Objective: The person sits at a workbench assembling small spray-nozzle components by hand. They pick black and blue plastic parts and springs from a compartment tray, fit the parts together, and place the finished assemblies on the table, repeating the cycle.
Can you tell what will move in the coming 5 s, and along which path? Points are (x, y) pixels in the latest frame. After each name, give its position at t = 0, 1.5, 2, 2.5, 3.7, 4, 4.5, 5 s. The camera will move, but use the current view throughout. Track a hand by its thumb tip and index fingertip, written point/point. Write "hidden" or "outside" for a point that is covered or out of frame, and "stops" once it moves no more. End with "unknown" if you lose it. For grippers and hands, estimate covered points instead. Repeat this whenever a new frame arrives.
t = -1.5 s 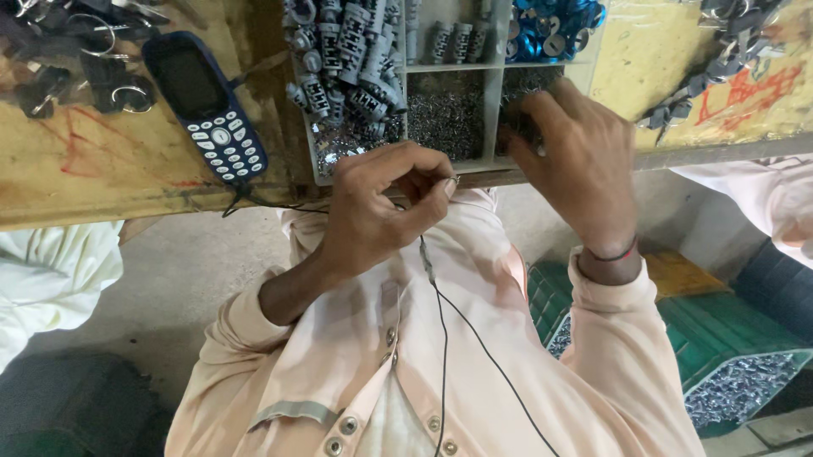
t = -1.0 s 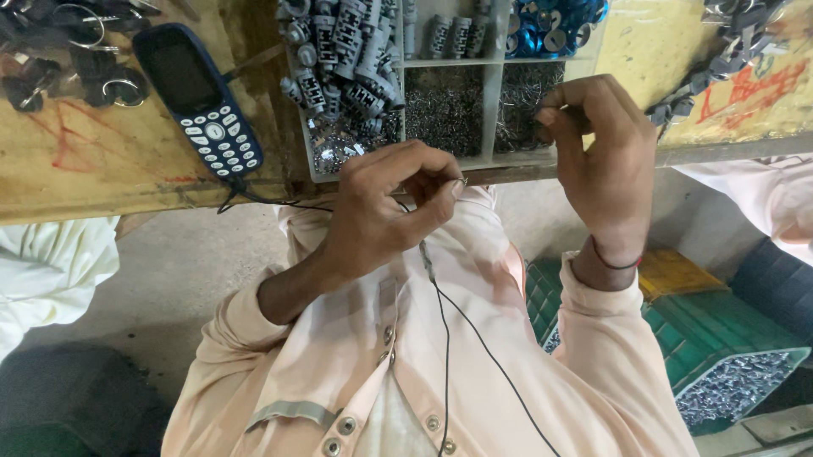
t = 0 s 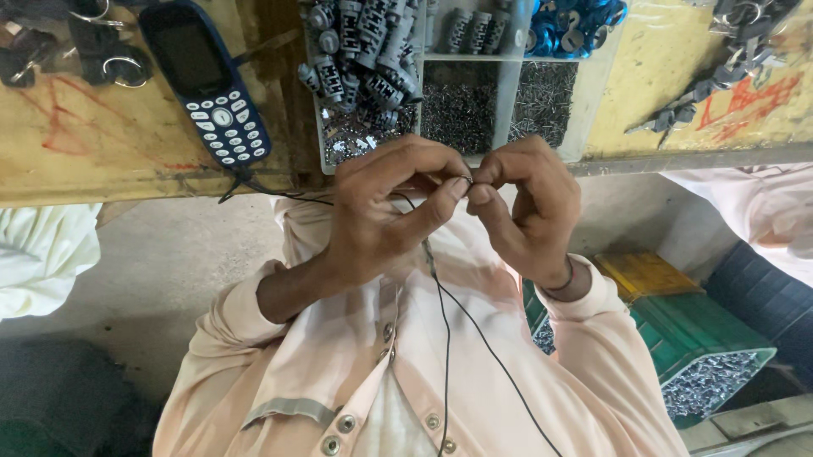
grey lock cylinder: hidden (470, 169) (459, 172) (461, 189) (461, 183) (457, 194) (450, 213) (450, 212)
blue metal cap: hidden hidden hidden hidden (485, 185) (468, 189) (478, 133) (462, 198)
tiny metal plate with spring: (469, 180) (453, 166) hidden hidden hidden hidden hidden hidden
left hand: (456, 185)/(458, 172) (457, 180)/(438, 182) (450, 175)/(432, 179) (457, 202)/(457, 186) (458, 192)/(454, 174) (457, 200)/(449, 187) (432, 224)/(446, 220) (451, 212)/(450, 201)
right hand: (478, 183)/(488, 176) (485, 162)/(464, 146) (478, 177)/(464, 156) (533, 56)/(533, 31) (498, 196)/(515, 156) (482, 192)/(489, 181) (490, 140)/(494, 125) (475, 178)/(489, 173)

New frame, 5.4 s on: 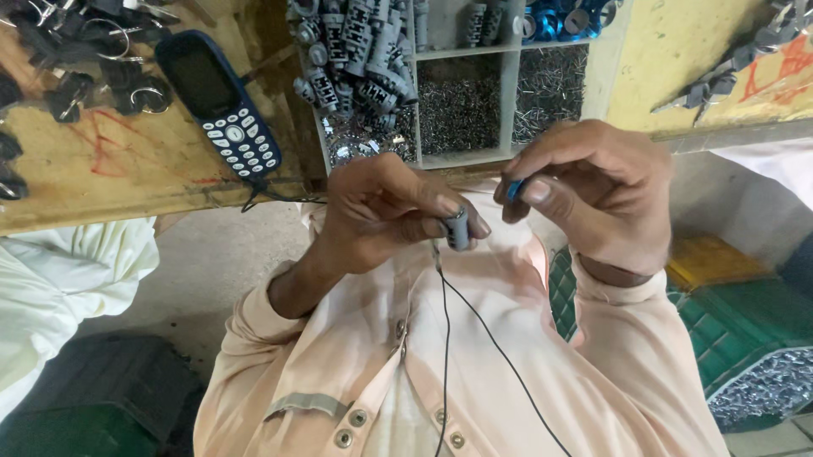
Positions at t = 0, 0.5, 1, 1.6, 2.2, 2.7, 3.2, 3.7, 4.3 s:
grey lock cylinder: (457, 230) (474, 187) (468, 187) (462, 187) (553, 107) (662, 11) stops
blue metal cap: (514, 192) (498, 188) (466, 220) (477, 190) (565, 115) (670, 25) stops
black-headed keys on a ring: hidden hidden hidden hidden (481, 210) (663, 45) stops
left hand: (439, 229)/(440, 205) (457, 203)/(456, 204) (467, 220)/(476, 190) (479, 198)/(481, 172) (471, 216)/(474, 188) (392, 148)/(385, 141) (377, 152)/(373, 154) (364, 145)/(363, 141) (363, 159)/(358, 147)
right hand: (531, 184)/(528, 170) (509, 201)/(511, 174) (474, 216)/(479, 166) outside (490, 214)/(481, 152) (557, 98)/(559, 81) (468, 125)/(471, 110) (479, 111)/(483, 106) (486, 114)/(493, 109)

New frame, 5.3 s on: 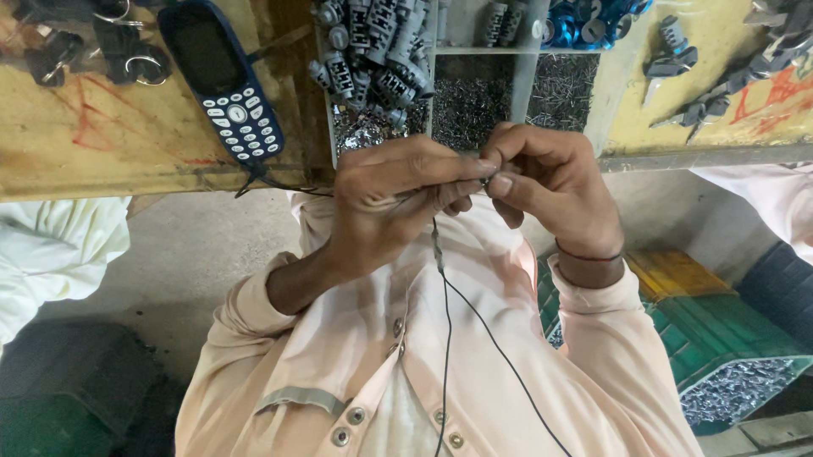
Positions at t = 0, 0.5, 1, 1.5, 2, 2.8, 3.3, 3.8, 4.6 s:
tiny metal plate with spring: (484, 180) (485, 192) (472, 177) (482, 183) (482, 186) (481, 189) (464, 211) (473, 192) (469, 171)
left hand: (470, 183)/(485, 161) (469, 197)/(483, 179) (459, 186)/(463, 166) (473, 189)/(471, 177) (468, 187)/(474, 175) (466, 189)/(472, 172) (457, 217)/(462, 205) (458, 194)/(466, 185) (462, 180)/(451, 177)
right hand: (494, 181)/(488, 173) (496, 192)/(489, 183) (480, 170)/(502, 134) (576, 110)/(585, 106) (489, 189)/(506, 181) (489, 189)/(501, 180) (468, 217)/(485, 202) unknown

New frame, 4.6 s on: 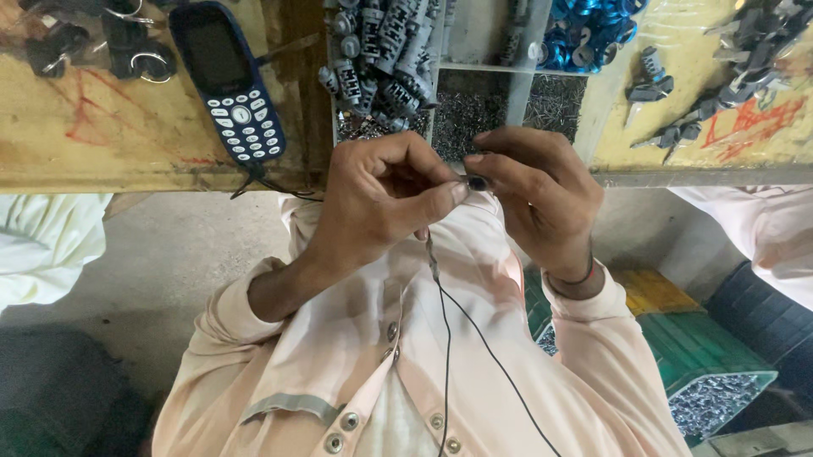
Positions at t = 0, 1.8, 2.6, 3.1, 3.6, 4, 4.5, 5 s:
grey lock cylinder: (652, 62) (652, 62) (652, 62) (652, 62) (503, 98) (424, 152) hidden hidden
blue metal cap: (657, 75) (657, 75) (657, 75) (583, 95) (516, 114) (439, 162) hidden hidden
black-headed keys on a ring: (649, 91) (649, 91) (649, 91) (648, 98) (544, 154) (467, 198) hidden hidden
blue metal cap: hidden hidden hidden (481, 201) (479, 187) (448, 208) hidden hidden
left hand: (458, 191)/(447, 188) (468, 201)/(475, 193) (478, 210)/(487, 179) (483, 206)/(486, 178) (466, 193)/(470, 166) (449, 213)/(449, 183) (470, 173)/(472, 164) (387, 144)/(383, 129)
right hand: (485, 171)/(483, 157) (601, 23)/(612, 17) (483, 198)/(502, 163) (618, 114)/(650, 96) (493, 173)/(558, 160) (433, 238)/(476, 194) (616, 67)/outside (481, 142)/(492, 130)

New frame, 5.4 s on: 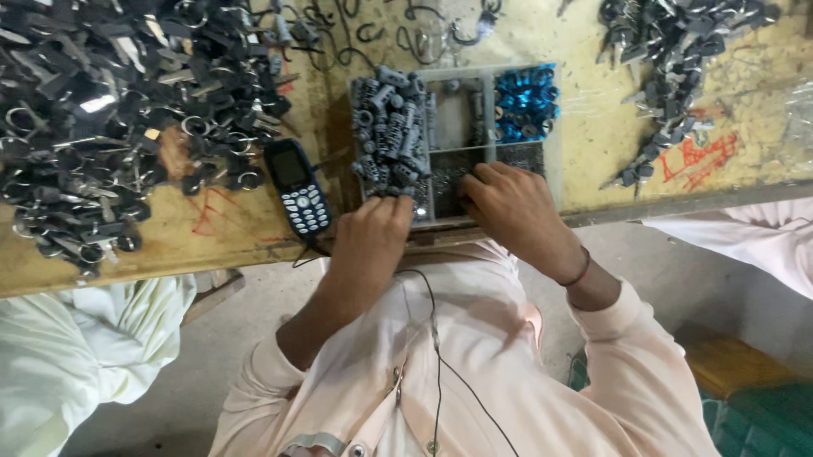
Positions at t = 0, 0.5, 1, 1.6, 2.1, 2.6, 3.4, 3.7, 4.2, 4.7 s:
tiny metal plate with spring: hidden hidden (451, 225) (466, 205) (466, 221) (460, 227) (466, 226) (464, 224) (467, 232) (468, 240)
left hand: (401, 219)/(402, 216) (397, 221)/(396, 218) (442, 226)/(437, 216) (458, 213)/(463, 197) (457, 224)/(456, 215) (449, 223)/(451, 218) (451, 226)/(454, 221) (455, 229)/(460, 225) (461, 238)/(459, 231) (463, 243)/(462, 236)
right hand: (464, 205)/(473, 196) (469, 185)/(475, 175) (485, 191)/(477, 193) (477, 201)/(467, 208) (477, 215)/(484, 205) (473, 224)/(473, 218) (472, 228)/(475, 219) (488, 231)/(487, 210) (502, 211)/(511, 200) (516, 208)/(515, 194)

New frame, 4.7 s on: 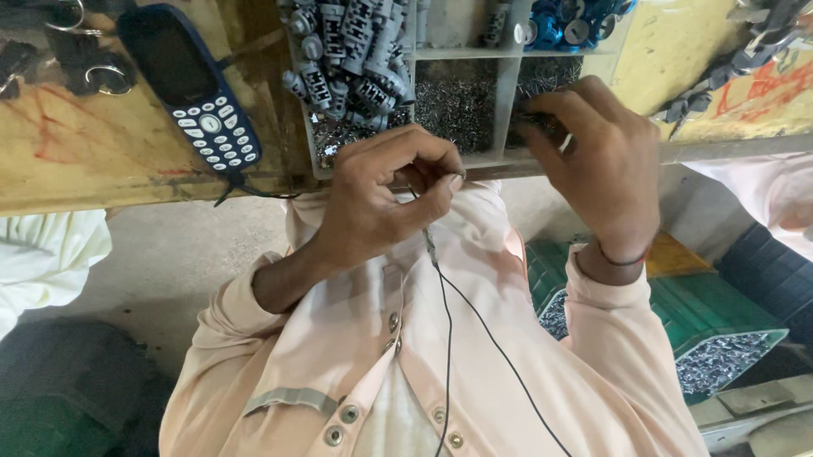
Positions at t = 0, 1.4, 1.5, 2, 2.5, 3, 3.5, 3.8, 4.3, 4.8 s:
grey lock cylinder: hidden hidden hidden hidden hidden hidden (527, 61) (493, 142) (469, 158) (463, 163)
tiny metal plate with spring: (461, 178) (468, 170) (470, 175) (524, 176) (551, 160) (504, 183) (475, 172) (466, 182) hidden hidden
left hand: (454, 180)/(454, 170) (453, 172)/(462, 164) (456, 178)/(465, 168) (511, 176)/(517, 162) (546, 167)/(550, 160) (491, 191)/(494, 185) (457, 186)/(468, 169) (453, 180)/(458, 171) (456, 167)/(442, 166) (463, 174)/(460, 154)
right hand: (528, 129)/(533, 110) (477, 183)/(488, 169) (478, 190)/(488, 177) (525, 174)/(525, 164) (566, 160)/(572, 155) (526, 124)/(538, 96) (517, 76)/(517, 56) (486, 159)/(491, 121) (497, 163)/(475, 140) (507, 116)/(508, 91)

